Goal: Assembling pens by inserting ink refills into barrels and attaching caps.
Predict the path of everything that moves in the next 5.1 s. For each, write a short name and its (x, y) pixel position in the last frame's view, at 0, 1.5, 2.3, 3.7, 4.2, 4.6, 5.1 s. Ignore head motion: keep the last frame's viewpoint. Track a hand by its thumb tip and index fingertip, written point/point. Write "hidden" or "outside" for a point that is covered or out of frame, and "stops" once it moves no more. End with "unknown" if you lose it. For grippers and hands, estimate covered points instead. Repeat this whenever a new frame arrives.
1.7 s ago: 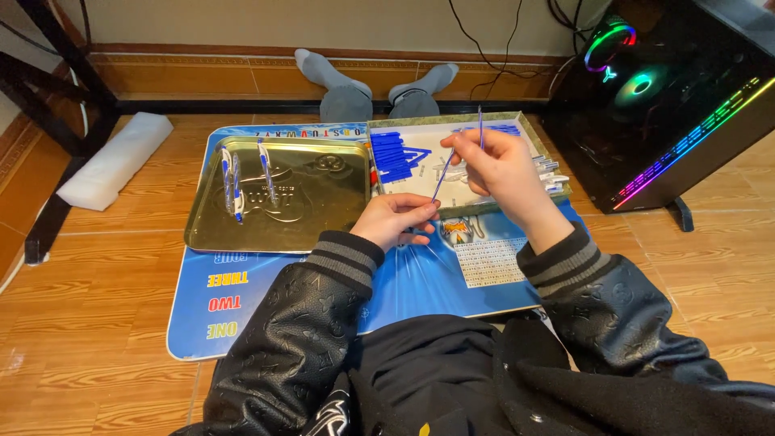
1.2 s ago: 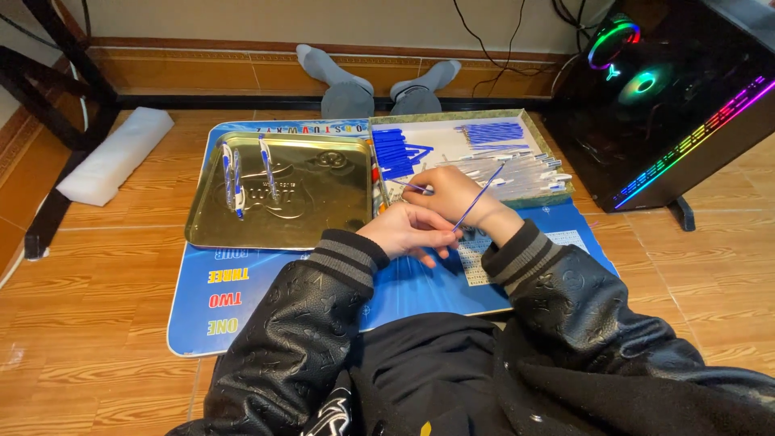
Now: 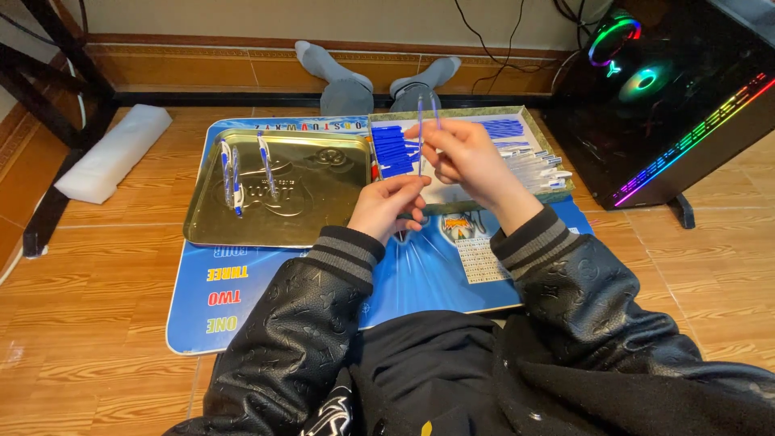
blue ink refill: (436, 119) hidden hidden hidden hidden hidden (502, 142)
blue ink refill: (420, 136) (486, 134) (484, 134) hidden hidden hidden hidden
left hand: (418, 182)/(423, 179) (425, 190)/(439, 191) (426, 191)/(438, 192) (428, 190)/(440, 190) (429, 191)/(442, 190) (407, 174)/(418, 169) (274, 160)/(248, 153)
right hand: (429, 129)/(413, 130) (502, 140)/(506, 136) (497, 145)/(505, 145) outside unknown

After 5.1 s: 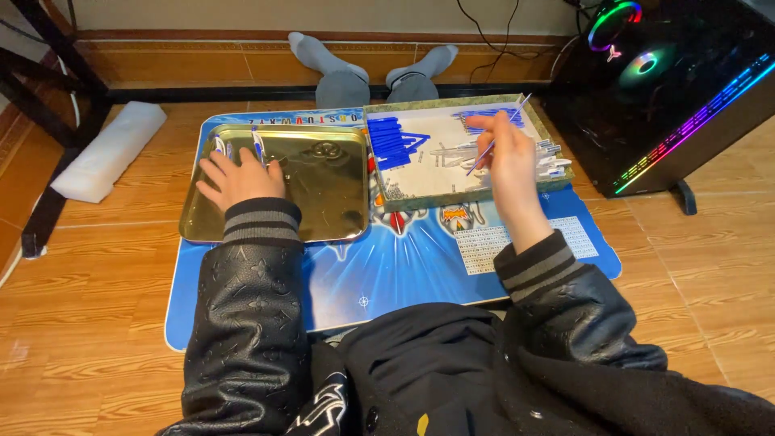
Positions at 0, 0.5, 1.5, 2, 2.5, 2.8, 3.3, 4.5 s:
blue ink refill: (496, 136) (494, 141) (477, 157) (472, 160) (480, 160) (473, 161) (452, 174) (467, 159)
clear pen barrel with white clip: (259, 150) (258, 160) (340, 159) (339, 152) (351, 127) (399, 163) (407, 167) (420, 182)
clear pen with blue and white top: (220, 148) (232, 158) (335, 157) (328, 153) (339, 157) (346, 159) stops
blue plastic pen cap: hidden hidden hidden hidden (363, 97) (395, 120) (384, 139) hidden
left hand: (271, 160)/(245, 154) (266, 179)/(254, 180) (352, 190)/(342, 189) (347, 168)/(339, 173) (358, 145)/(351, 120) (399, 155)/(402, 146) (405, 161)/(402, 151) (417, 170)/(409, 161)
right hand: (503, 113)/(470, 118) (498, 120)/(464, 130) (475, 135)/(446, 151) (471, 141)/(444, 157) (490, 134)/(458, 150) (448, 146)/(427, 146) (432, 159)/(412, 156) (448, 152)/(424, 156)

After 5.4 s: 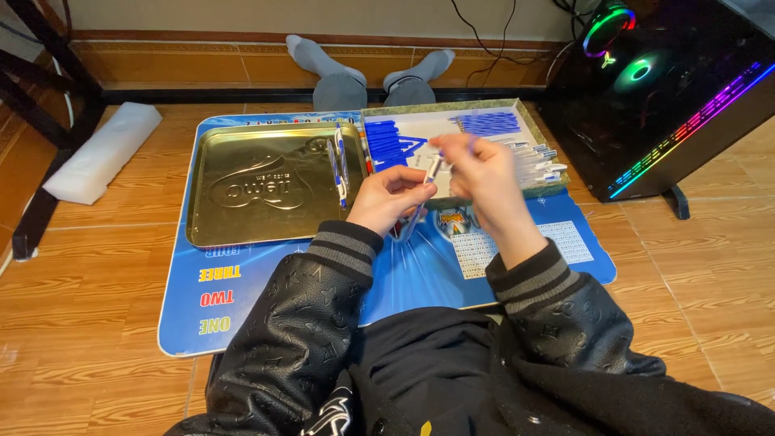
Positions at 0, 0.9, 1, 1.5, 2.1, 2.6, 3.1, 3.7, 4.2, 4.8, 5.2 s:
blue ink refill: (470, 148) (419, 114) (417, 115) (404, 115) (432, 99) (452, 155) (499, 114) (553, 11) (523, 142) (532, 153) (527, 112)
clear pen barrel with white clip: (421, 197) (433, 211) (433, 211) (435, 212) (424, 199) (428, 192) (453, 141) (498, 48) (491, 150) (494, 161) hidden
left hand: (431, 192)/(425, 178) (437, 194)/(441, 189) (437, 194)/(440, 189) (439, 198)/(440, 188) (424, 184)/(420, 159) (401, 163)/(401, 154) (405, 164)/(407, 162) (428, 188)/(434, 183) (427, 180)/(430, 176) stops
right hand: (446, 139)/(438, 139) (412, 135)/(410, 131) (409, 137)/(408, 132) (400, 136)/(400, 131) (416, 117)/(416, 113) (443, 163)/(434, 172) (469, 134)/(462, 125) (519, 22)/(506, 18) (505, 152)/(504, 142) (522, 175)/(520, 165) (493, 120)/(479, 117)

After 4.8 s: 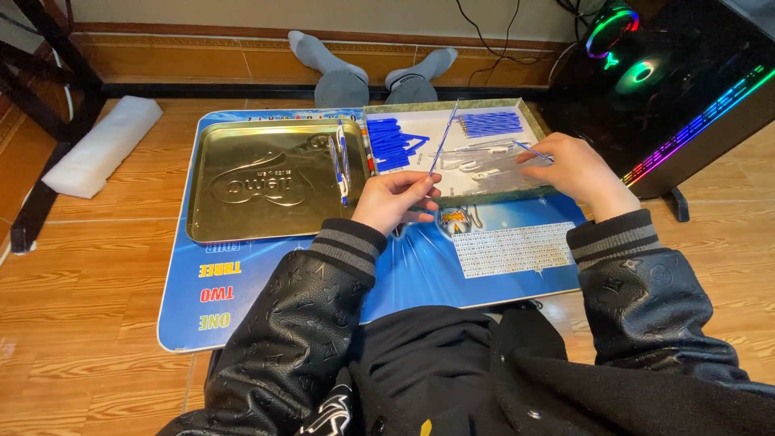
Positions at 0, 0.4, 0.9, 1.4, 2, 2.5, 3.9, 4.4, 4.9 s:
blue ink refill: (535, 153) (531, 112) (519, 75) (410, 181) (453, 132) (496, 82) (498, 100) (473, 141) (451, 163)
blue ink refill: (443, 139) (447, 144) (435, 130) (382, 107) (388, 112) (462, 101) (483, 124) hidden hidden
left hand: (429, 179)/(433, 176) (432, 183)/(435, 174) (421, 173)/(427, 166) (386, 151)/(389, 142) (392, 156)/(395, 149) (417, 172)/(422, 161) (414, 166)/(422, 167) (415, 168)/(423, 169) (389, 148)/(395, 150)
right hand: (525, 175)/(523, 165) (497, 120)/(483, 116) (472, 93)/(464, 94) (404, 198)/(409, 198) (418, 159)/(415, 162) (460, 94)/(458, 84) (494, 115)/(496, 115) (478, 123)/(448, 142) (460, 135)/(436, 158)

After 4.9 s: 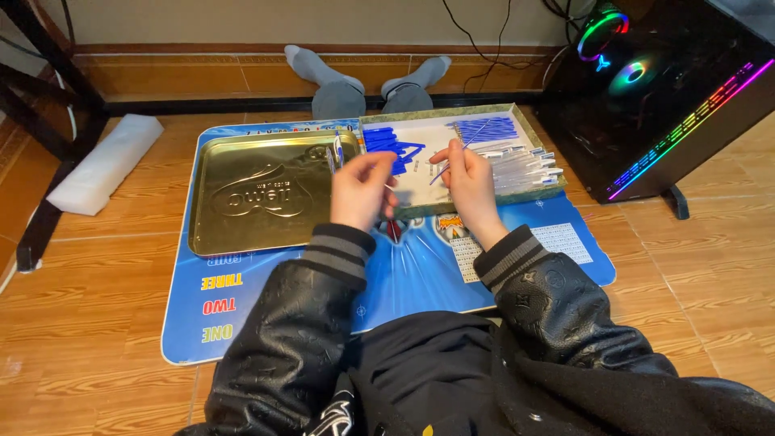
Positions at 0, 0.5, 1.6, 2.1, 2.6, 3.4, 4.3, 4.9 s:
blue ink refill: (447, 167) (447, 164) (446, 164) (467, 154) (422, 178) (428, 179) (425, 153) (429, 140)
clear pen barrel with white clip: (332, 163) hidden (349, 142) (371, 149) (385, 156) (390, 164) (398, 174) (400, 197)
left hand: (385, 154)/(391, 156) (350, 179)/(345, 166) (351, 150)/(349, 135) (374, 155)/(374, 147) (381, 146)/(382, 148) (385, 149)/(386, 154) (398, 163)/(391, 158) (408, 174)/(402, 170)
right hand: (455, 140)/(432, 163) (451, 142)/(430, 163) (450, 144)/(428, 167) (453, 147)/(433, 151) (402, 167)/(389, 155) (405, 166)/(396, 158) (417, 147)/(401, 164) (404, 146)/(397, 154)

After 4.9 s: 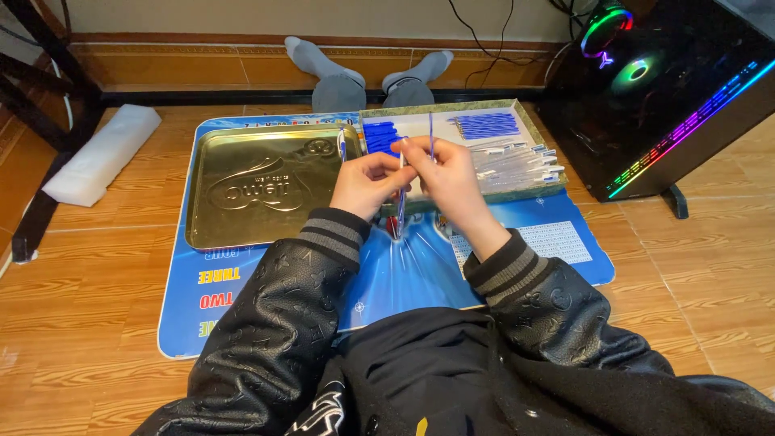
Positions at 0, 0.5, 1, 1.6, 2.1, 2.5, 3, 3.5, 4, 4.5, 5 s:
blue ink refill: (431, 137) (470, 86) (409, 98) (445, 114) (450, 97) (507, 29) (522, 151) (518, 141) (479, 95) (396, 177) (393, 181)
clear pen barrel with white clip: (401, 194) (390, 187) (394, 181) (387, 145) (407, 109) (446, 54) (493, 155) (482, 156) hidden hidden hidden
blue ink refill: hidden hidden hidden hidden hidden (420, 132) (405, 127) (408, 131) (422, 138) (337, 100) (339, 103)
left hand: (409, 171)/(403, 167) (395, 155)/(405, 168) (400, 151)/(401, 182) (356, 142)/(354, 135) (374, 152)/(380, 152) (405, 179)/(411, 167) (400, 169)/(404, 161) (402, 170)/(405, 163) (407, 176)/(408, 167) (345, 141)/(346, 135) (348, 142)/(347, 137)
right hand: (406, 143)/(398, 150) (435, 101)/(431, 94) (396, 124)/(397, 115) (417, 123)/(407, 126) (411, 108)/(398, 98) (458, 38)/(449, 28) (512, 165)/(508, 155) (495, 149)/(495, 146) (441, 102)/(432, 94) (388, 195)/(387, 192) (388, 200)/(382, 198)

